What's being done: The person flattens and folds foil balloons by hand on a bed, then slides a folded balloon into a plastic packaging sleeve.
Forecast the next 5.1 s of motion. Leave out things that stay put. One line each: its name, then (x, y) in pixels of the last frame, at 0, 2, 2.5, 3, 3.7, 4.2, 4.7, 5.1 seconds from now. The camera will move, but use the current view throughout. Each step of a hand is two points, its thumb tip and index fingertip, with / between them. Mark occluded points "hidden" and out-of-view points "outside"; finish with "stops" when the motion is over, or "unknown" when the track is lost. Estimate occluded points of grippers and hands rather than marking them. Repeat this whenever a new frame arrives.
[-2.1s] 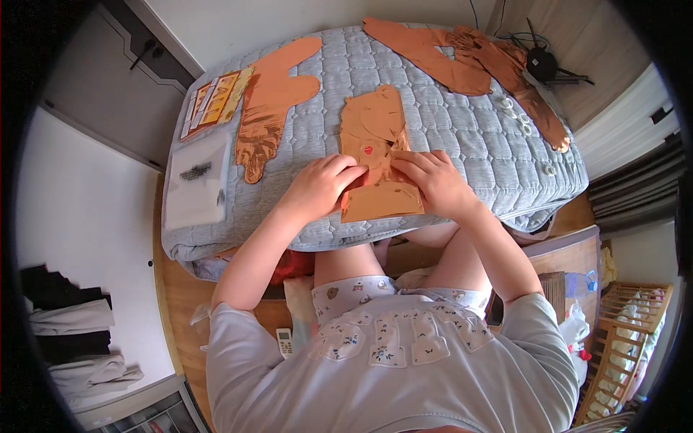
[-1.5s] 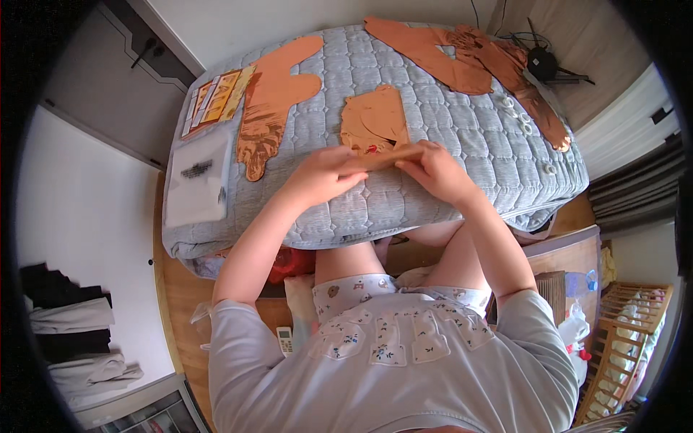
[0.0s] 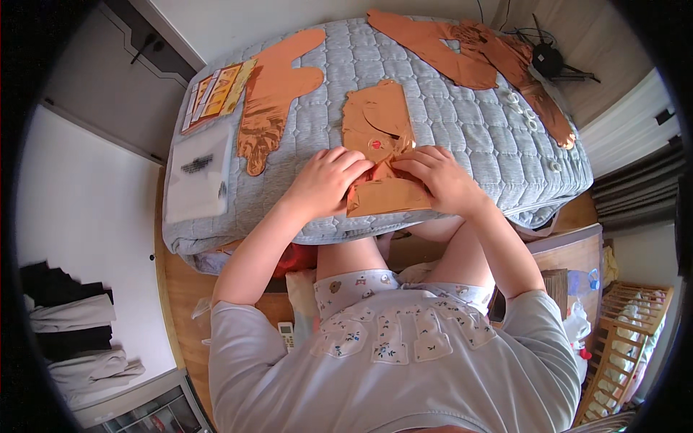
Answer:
folded copper foil balloon: (380, 149) (383, 120) (383, 122) (384, 123) (372, 122) (371, 124) (377, 122) (384, 118)
left hand: (356, 194)/(369, 164) (369, 123)/(349, 88) (386, 144)/(388, 109) (388, 148)/(390, 111) (359, 156)/(356, 105) (353, 168)/(355, 105) (393, 140)/(386, 100) (394, 148)/(383, 104)
right hand: (413, 190)/(399, 166) (396, 130)/(409, 116) (414, 145)/(422, 103) (412, 140)/(407, 108) unknown

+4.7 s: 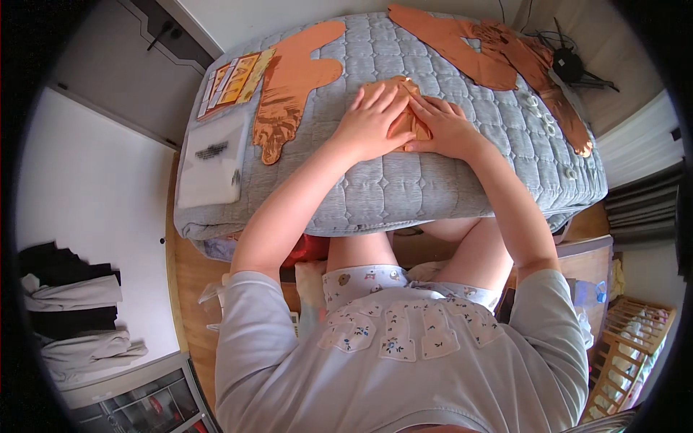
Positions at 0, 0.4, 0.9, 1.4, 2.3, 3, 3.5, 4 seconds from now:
folded copper foil balloon: (394, 117) (402, 113) (393, 102) (397, 101) (398, 101) (401, 112) (399, 118) (400, 122)
left hand: (410, 136)/(405, 95) (411, 144)/(401, 99) (398, 124)/(395, 86) (405, 121)/(398, 83) (401, 121)/(398, 87) (411, 142)/(402, 97) (411, 152)/(400, 105) (407, 154)/(395, 103)
right hand: (408, 151)/(410, 97) (426, 154)/(435, 98) outside outside (500, 293)/(514, 297) (502, 299)/(518, 300) (430, 152)/(430, 111) (430, 165)/(417, 104)

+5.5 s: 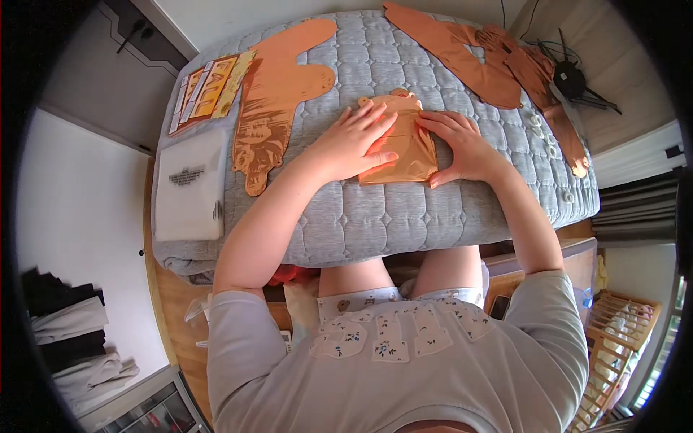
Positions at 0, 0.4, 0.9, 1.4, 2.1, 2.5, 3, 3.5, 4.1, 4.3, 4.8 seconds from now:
folded copper foil balloon: (396, 141) (398, 140) (396, 140) (397, 141) (400, 139) (410, 180) (409, 191) stops

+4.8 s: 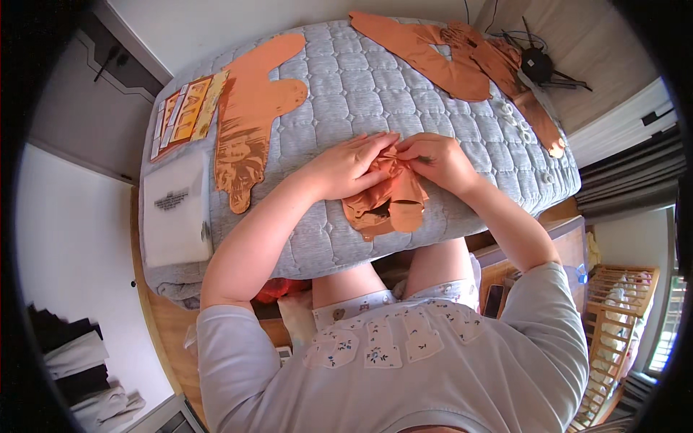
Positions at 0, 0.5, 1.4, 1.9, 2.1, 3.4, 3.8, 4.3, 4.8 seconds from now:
left hand: (387, 173)/(394, 135) (382, 154)/(395, 132) (388, 171)/(397, 146) (383, 176)/(398, 146) (386, 185)/(399, 146) (376, 177)/(396, 141) (386, 187)/(396, 144) unknown
right hand: (412, 166)/(404, 155) (411, 166)/(402, 156) (417, 191)/(400, 170) (417, 192)/(405, 178) (416, 195)/(405, 182) (400, 179)/(395, 163) (398, 218)/(387, 205) (400, 210)/(389, 190) (413, 191)/(404, 181)

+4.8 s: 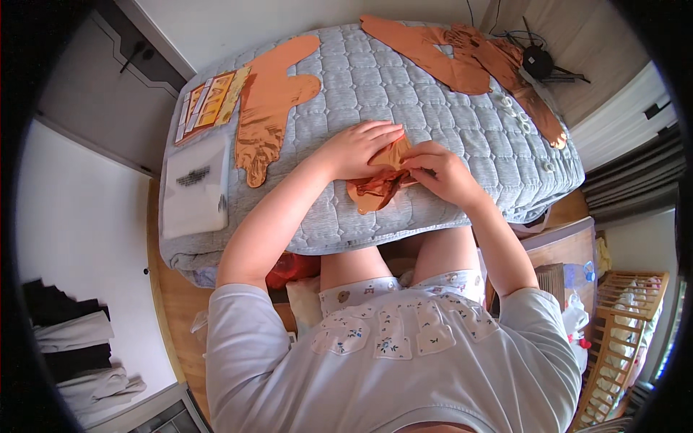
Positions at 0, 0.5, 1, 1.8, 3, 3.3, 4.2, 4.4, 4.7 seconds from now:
left hand: (388, 169)/(403, 131) (387, 142)/(398, 123) (378, 153)/(395, 128) (380, 165)/(370, 139) (385, 161)/(398, 138) (385, 162)/(393, 138) (359, 196)/(379, 159) (378, 220)/(392, 182) (377, 225)/(390, 184)
right hand: (415, 173)/(407, 163) (404, 159)/(397, 143) (402, 154)/(392, 139) (403, 161)/(399, 153) (410, 201)/(405, 190) (412, 179)/(403, 170) (403, 165)/(397, 155) (404, 165)/(398, 153) (411, 164)/(404, 148)

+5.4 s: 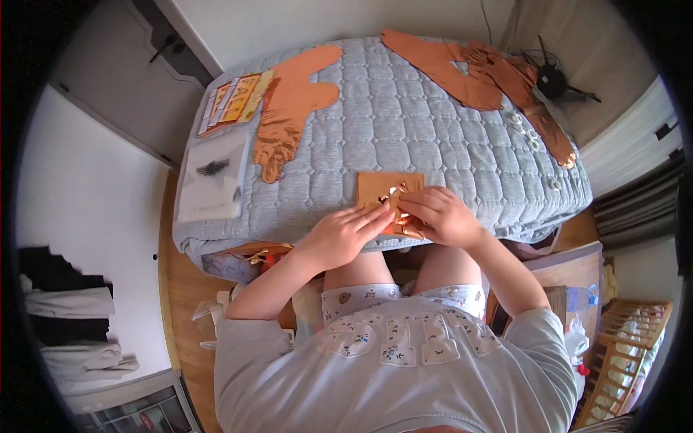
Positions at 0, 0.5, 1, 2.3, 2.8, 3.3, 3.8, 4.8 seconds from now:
folded copper foil balloon: (390, 201) (400, 118) (402, 112) (467, 129) (460, 140) (438, 161) (431, 161) (435, 166)
printed cardboard insert card: (230, 104) (230, 104) (228, 94) (436, 161) (433, 168) (434, 162) stops
left hand: (369, 232)/(388, 212) (282, 97)/(273, 80) (248, 91)/(245, 92) (410, 183)/(414, 142) (412, 185)/(408, 133) (426, 185)/(426, 136) (424, 183)/(430, 138) (413, 193)/(430, 146)
right hand: (417, 231)/(403, 204) (415, 122)/(420, 108) (419, 117)/(428, 106) (482, 124)/(479, 117) (474, 132)/(470, 121) (451, 157)/(463, 126) (441, 164)/(444, 131) (459, 203)/(448, 134)

